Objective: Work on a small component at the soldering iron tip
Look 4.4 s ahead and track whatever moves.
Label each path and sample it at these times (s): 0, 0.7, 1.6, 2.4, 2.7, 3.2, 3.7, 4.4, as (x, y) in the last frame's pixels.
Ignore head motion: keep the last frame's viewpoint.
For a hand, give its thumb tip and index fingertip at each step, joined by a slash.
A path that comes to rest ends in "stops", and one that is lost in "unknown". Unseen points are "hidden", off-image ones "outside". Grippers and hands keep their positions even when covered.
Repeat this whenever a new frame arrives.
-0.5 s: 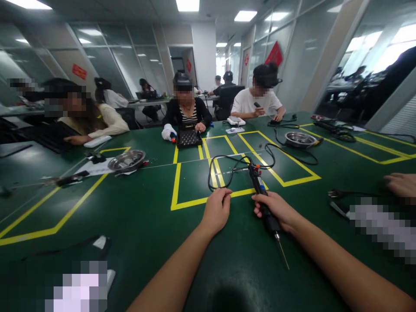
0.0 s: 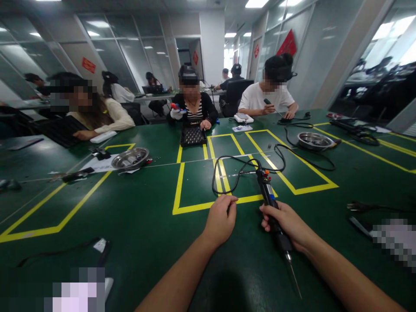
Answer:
black corded electric screwdriver (soldering-iron-like tool): (273, 212) (273, 212) (256, 224) (249, 218) (249, 218) (251, 220) stops
left hand: (235, 204)/(240, 202) (237, 205)/(241, 203) (232, 200)/(220, 183) (228, 195)/(225, 189) (228, 193)/(225, 188) (229, 195)/(225, 188) (227, 194)/(226, 191) (234, 191)/(235, 190)
right hand: (259, 207)/(263, 210) (259, 207)/(264, 213) (246, 225)/(250, 218) (243, 223)/(245, 220) (243, 222)/(246, 219) (243, 223)/(246, 219) (243, 224)/(246, 220) (242, 229)/(248, 224)

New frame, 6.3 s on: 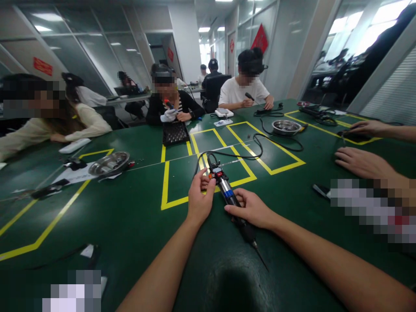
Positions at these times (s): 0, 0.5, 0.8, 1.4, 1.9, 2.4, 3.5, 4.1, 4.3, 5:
left hand: (214, 181)/(208, 169) (209, 179)/(206, 178) (213, 181)/(210, 177) (212, 180)/(208, 178) (208, 179)/(214, 177) (210, 179)/(215, 177) (212, 181)/(214, 179) stops
right hand: (226, 209)/(229, 200) (225, 208)/(229, 200) (227, 204)/(230, 198) (229, 207)/(230, 201) (228, 209)/(229, 204) (228, 211)/(230, 205) (225, 225)/(216, 195) (234, 219)/(212, 206) (234, 219)/(212, 206) (228, 218)/(211, 205)

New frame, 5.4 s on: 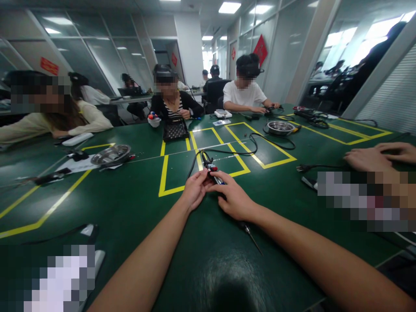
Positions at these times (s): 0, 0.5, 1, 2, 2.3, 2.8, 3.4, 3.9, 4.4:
black corded electric screwdriver (soldering-iron-like tool): (226, 192) (245, 179) (254, 175) (230, 187) (230, 187) (229, 188) (229, 187) (228, 190) (228, 192)
right hand: (221, 198)/(205, 192) (236, 175)/(238, 168) (249, 167)/(255, 162) (229, 199)/(222, 202) (230, 198)/(223, 201) (233, 198)/(220, 198) (233, 198)/(221, 197) (230, 199)/(217, 200) (222, 202)/(213, 196)

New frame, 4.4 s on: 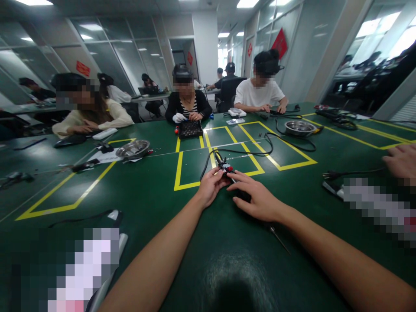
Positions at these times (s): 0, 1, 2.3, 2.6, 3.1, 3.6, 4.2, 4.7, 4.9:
black corded electric screwdriver (soldering-iron-like tool): (242, 190) (243, 190) (245, 193) (245, 193) (245, 193) (245, 192) (272, 173) (271, 174) (259, 180)
left hand: (225, 171)/(227, 168) (225, 171)/(227, 168) (229, 172)/(231, 169) (228, 172)/(231, 168) (229, 172)/(230, 169) (227, 171)/(228, 168) (229, 175)/(228, 169) (227, 177)/(227, 172) (229, 174)/(228, 177)
right hand: (237, 199)/(227, 192) (235, 193)/(229, 173) (235, 185)/(232, 169) (235, 186)/(231, 167) (235, 185)/(232, 169) (237, 198)/(228, 174) (265, 165)/(263, 155) (265, 166)/(266, 156) (251, 180)/(248, 159)

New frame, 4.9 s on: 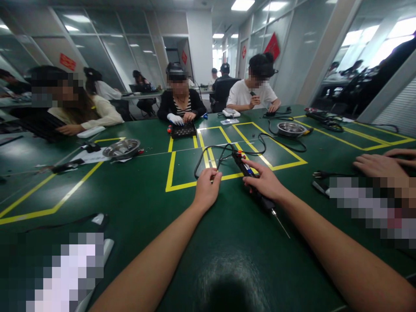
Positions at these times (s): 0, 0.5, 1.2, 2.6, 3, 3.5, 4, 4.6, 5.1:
black corded electric screwdriver (soldering-iron-like tool): (252, 180) (243, 182) (240, 182) (235, 181) (243, 185) (265, 174) (240, 183) (239, 183) (238, 186)
left hand: (222, 174)/(221, 177) (224, 175)/(221, 164) (223, 175)/(219, 172) (220, 170)/(223, 173) (222, 171)/(222, 169) (223, 175)/(220, 170) (224, 173)/(218, 163) (224, 173)/(220, 170) (220, 170)/(216, 167)
right hand: (244, 180)/(241, 159) (241, 191)/(228, 172) (240, 193)/(227, 174) (237, 194)/(224, 176) (238, 188)/(230, 168) (259, 165)/(260, 157) (240, 192)/(228, 173) stops

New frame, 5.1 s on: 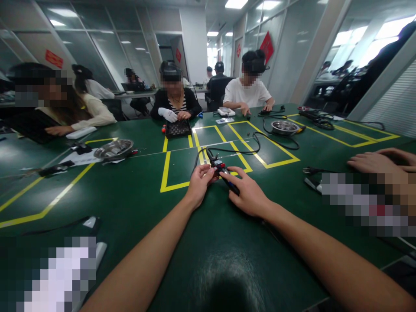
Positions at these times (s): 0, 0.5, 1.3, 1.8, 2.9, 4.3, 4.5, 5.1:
black corded electric screwdriver (soldering-iron-like tool): (233, 185) (231, 188) (231, 188) (231, 190) (230, 192) (255, 175) (247, 177) (232, 182)
left hand: (214, 170)/(210, 167) (212, 170)/(217, 169) (213, 170)/(216, 169) (211, 169)/(216, 170) (213, 169)/(215, 170) (222, 178)/(223, 175) (225, 181)/(225, 175) (210, 168)/(213, 171)
right hand: (233, 193)/(221, 174) (226, 195)/(217, 176) (224, 192)/(223, 174) (225, 193)/(224, 174) (223, 198)/(216, 175) (247, 169)/(248, 155) (240, 177)/(239, 157) (231, 191)/(220, 174)

